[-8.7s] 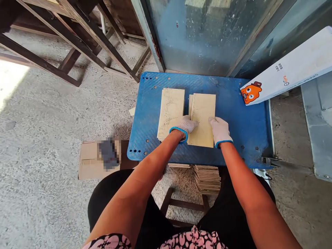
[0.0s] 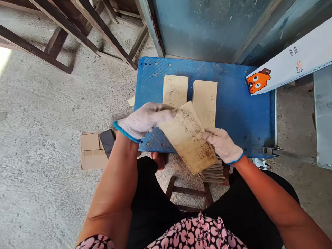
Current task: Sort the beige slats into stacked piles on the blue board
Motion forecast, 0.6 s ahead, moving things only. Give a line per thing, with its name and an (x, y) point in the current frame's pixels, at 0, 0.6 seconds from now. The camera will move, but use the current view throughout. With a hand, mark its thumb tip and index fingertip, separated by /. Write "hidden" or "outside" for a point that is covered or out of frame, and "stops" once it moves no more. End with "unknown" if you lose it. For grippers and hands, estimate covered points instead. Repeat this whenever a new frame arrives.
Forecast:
beige wooden slat with dark speckles: (188, 138) (207, 107)
right hand: (201, 135)/(200, 137) (218, 102)/(216, 103)

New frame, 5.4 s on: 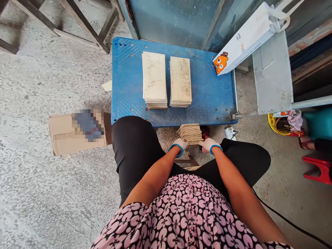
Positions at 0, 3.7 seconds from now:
beige wooden slat: (194, 143) (205, 96)
right hand: (198, 143)/(203, 144) (196, 108)/(218, 94)

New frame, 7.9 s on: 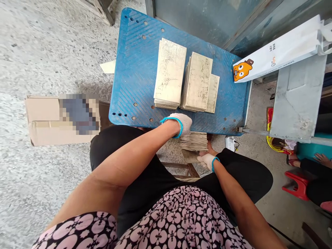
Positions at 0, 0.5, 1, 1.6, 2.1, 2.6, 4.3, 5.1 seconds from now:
beige wooden slat: hidden (198, 164) (191, 144) (208, 124) (221, 97) (213, 87) (213, 92) (213, 92)
left hand: (188, 132)/(186, 126) (186, 176)/(184, 169) (200, 140)/(192, 143) (213, 116)/(207, 122) (197, 135)/(193, 133) (192, 134)/(189, 131) (193, 132)/(189, 130) (191, 135)/(187, 132)

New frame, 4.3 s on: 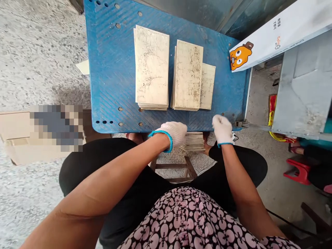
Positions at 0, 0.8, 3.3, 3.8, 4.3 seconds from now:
beige wooden slat: hidden hidden (200, 154) (193, 127) hidden
left hand: (185, 137)/(182, 133) (183, 141)/(179, 136) (188, 163)/(185, 161) (200, 124)/(200, 120) (199, 128)/(192, 123)

